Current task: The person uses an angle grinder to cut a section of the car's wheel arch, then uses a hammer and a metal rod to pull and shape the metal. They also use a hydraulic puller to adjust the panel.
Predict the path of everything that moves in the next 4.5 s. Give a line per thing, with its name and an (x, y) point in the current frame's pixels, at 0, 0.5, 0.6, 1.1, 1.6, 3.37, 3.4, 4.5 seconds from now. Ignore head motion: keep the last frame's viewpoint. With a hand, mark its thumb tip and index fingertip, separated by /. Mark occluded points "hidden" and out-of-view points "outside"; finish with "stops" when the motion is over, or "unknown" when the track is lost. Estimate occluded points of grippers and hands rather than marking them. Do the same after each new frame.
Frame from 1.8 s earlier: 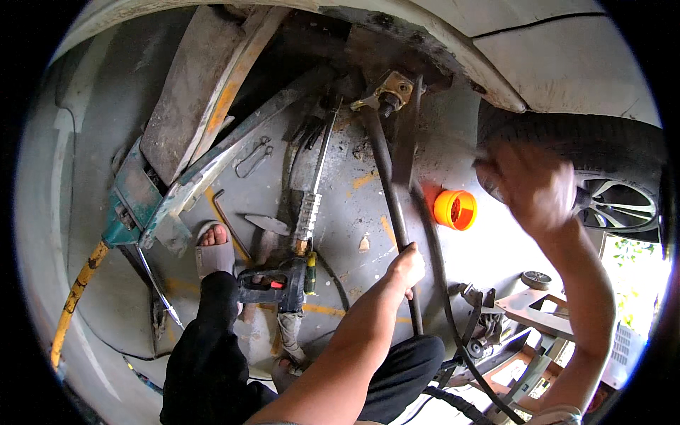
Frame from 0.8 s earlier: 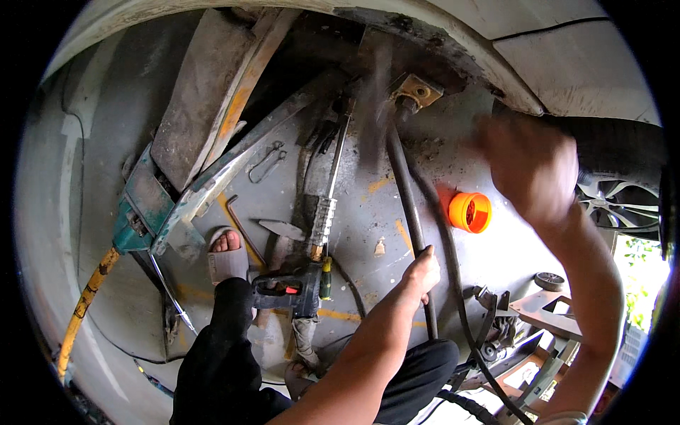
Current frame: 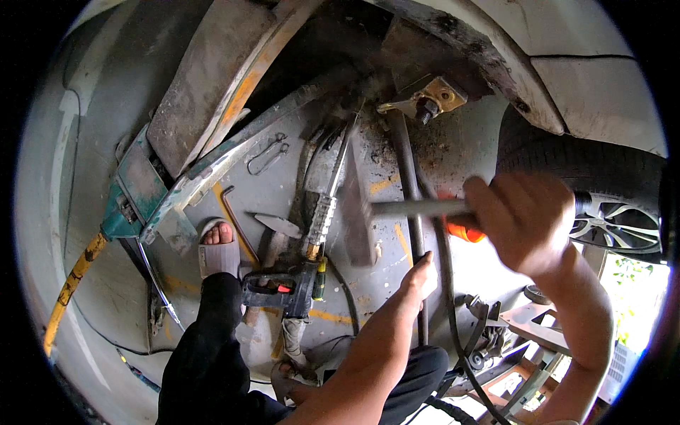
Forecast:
steel-shafted body hammer: (409, 208) (409, 191) (401, 190) (432, 211) (433, 101) (440, 113) (434, 129) (436, 154)
long metal pry rod: (415, 228) (416, 226) (415, 225) (430, 231) (418, 228) stops
left hand: (407, 314)/(410, 289) (414, 301)/(418, 274) (413, 300)/(417, 275) (423, 305)/(431, 277) (417, 301)/(421, 275) stops
right hand: (467, 196)/(485, 176) (456, 212)/(478, 183) (453, 211)/(470, 187) (487, 224)/(503, 206) (473, 144)/(494, 121) (474, 171)/(471, 136) (477, 166)/(477, 132) (479, 186)/(484, 153)

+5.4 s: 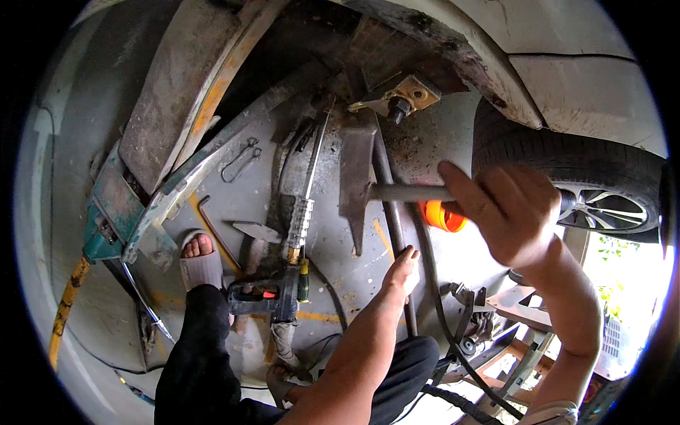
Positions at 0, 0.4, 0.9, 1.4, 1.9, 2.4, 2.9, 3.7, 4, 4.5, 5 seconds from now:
steel-shafted body hammer: (404, 192) (430, 123) (425, 110) (424, 103) (393, 132) (375, 154) (384, 162) (404, 174) (396, 182) (418, 145) (420, 128)
right hand: (466, 193)/(460, 165) (471, 158)/(474, 123) (471, 140)/(471, 107) (468, 137)/(470, 106) (454, 146)/(458, 117) (441, 163)/(439, 129) (449, 169)/(446, 136) (448, 189)/(449, 161) (450, 178)/(458, 152) (456, 185)/(464, 158) (471, 173)/(474, 154)

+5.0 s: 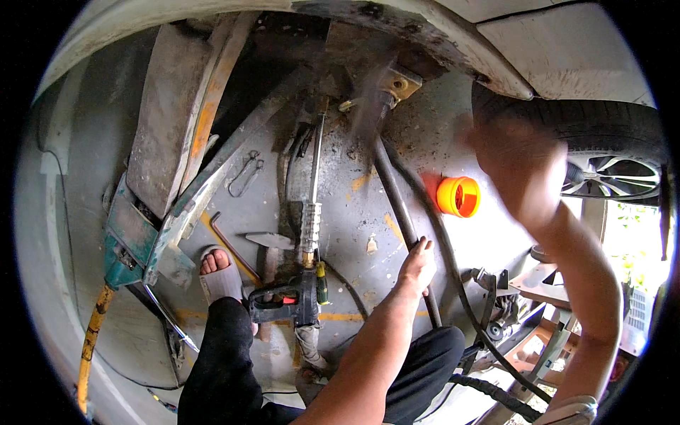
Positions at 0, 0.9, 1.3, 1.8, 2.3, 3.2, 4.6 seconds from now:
steel-shafted body hammer: (409, 119) (409, 181) (436, 116) (432, 121) (409, 139) (339, 324) (334, 271)
long metal pry rod: (402, 216) (408, 217) (403, 215) (395, 217) (379, 177) (414, 250) (414, 250)
left hand: (419, 292)/(419, 264) (423, 285)/(426, 256) (421, 293)/(420, 265) (419, 294)/(417, 264) (421, 284)/(425, 258) (358, 62)/(421, 19) (301, 222)/(297, 216)
right hand: (469, 158)/(468, 137) (472, 199)/(471, 177) (478, 152)/(487, 133) (467, 153)/(485, 130) (436, 185)/(431, 180) (333, 338)/(329, 342) (332, 276)/(325, 280)

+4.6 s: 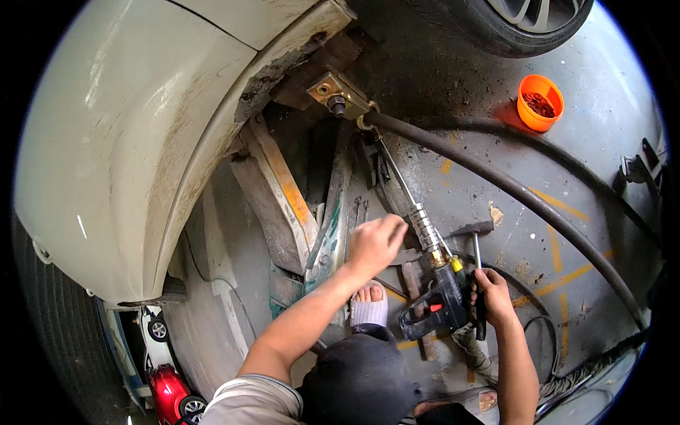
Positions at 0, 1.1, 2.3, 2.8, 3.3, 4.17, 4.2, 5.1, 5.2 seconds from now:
steel-shafted body hammer: (478, 263) (402, 228) (348, 86) (373, 89) (381, 98) (424, 245) (430, 241) (400, 88) (403, 87)
wooden-handled hammer: (412, 285) (412, 285) (419, 300) (317, 208) (294, 95) (384, 113) (377, 106) (293, 95) (292, 103)
left hand: (404, 228)/(398, 225) (397, 264)/(419, 261) (343, 121)/(368, 134) (364, 117)/(377, 122) (344, 114)/(374, 131) (397, 244)/(376, 236) (398, 244)/(379, 236) (391, 111)/(385, 122) (392, 111)/(384, 121)
right hand: (477, 269)/(473, 277) (401, 270)/(399, 247) (444, 252)/(449, 258) (203, 294)/(316, 171) (274, 217)/(292, 112) (312, 196)/(386, 138) (308, 196)/(382, 130) (228, 160)/(306, 149) (234, 148)/(304, 153)

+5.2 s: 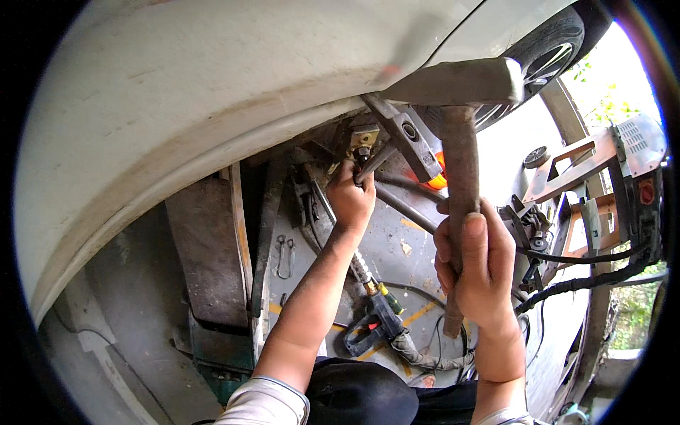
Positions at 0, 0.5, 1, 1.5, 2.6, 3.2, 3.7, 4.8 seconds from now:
steel-shafted body hammer: (388, 150) (392, 152) (382, 153) (385, 148) (342, 289) (333, 343) (290, 278) (304, 275)
long metal pry rod: (427, 224) (427, 224) (427, 224) (427, 224) (427, 224) (427, 224) (458, 242) (429, 242)
wooden-handled hammer: (462, 181) (597, 254) (611, 169) (556, 224) (365, 328) (356, 326) stops
left hand: (369, 165)/(359, 171) (367, 167)/(357, 175) (359, 168)/(349, 178) (371, 174)/(355, 188) (322, 312)/(303, 315) (318, 345)/(298, 335) (292, 303)/(278, 290) (265, 114)/(261, 115)
right hand: (479, 211)/(442, 213) (591, 299)/(545, 235) (586, 261)/(528, 206) (557, 276)/(511, 258) (379, 296)/(372, 304) (343, 333)/(350, 325) (450, 261)/(459, 248) (479, 281)/(481, 277)

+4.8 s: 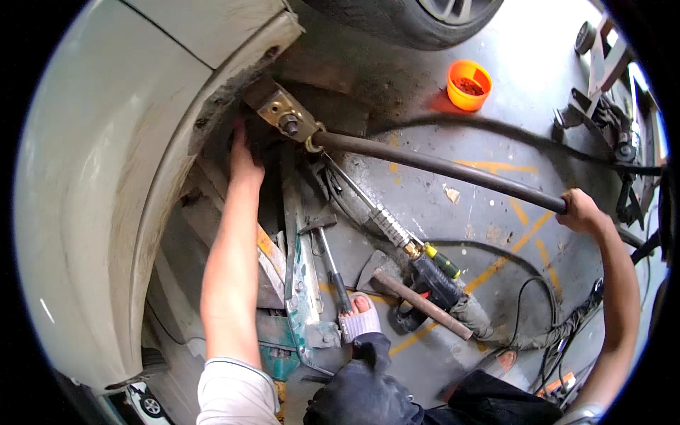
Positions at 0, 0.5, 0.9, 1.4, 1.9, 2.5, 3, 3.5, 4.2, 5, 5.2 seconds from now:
long metal pry rod: (483, 178) (522, 217) (488, 197) stops
brass pulling clamp with ring: (288, 119) (288, 119) (299, 113) (301, 113) (298, 107) (296, 103) (289, 111) stops
left hand: (243, 122)/(251, 120) (390, 245)/(385, 234) (317, 130)/(293, 117) (327, 114)/(303, 94) (315, 116)/(297, 93) (318, 117)/(299, 101) (309, 119)/(289, 117) (302, 119)/(282, 120) (308, 118)/(281, 122) (303, 112)/(289, 122) (306, 111)/(292, 122)
right hand: (562, 220)/(564, 214) (588, 253)/(590, 248) (602, 230)/(604, 228) (405, 191)/(405, 155) (296, 125)/(310, 98) (300, 125)/(309, 104) (295, 139)/(305, 119) (298, 153)/(296, 129) (305, 153)/(301, 130) (306, 157)/(297, 135) (308, 159)/(293, 141)

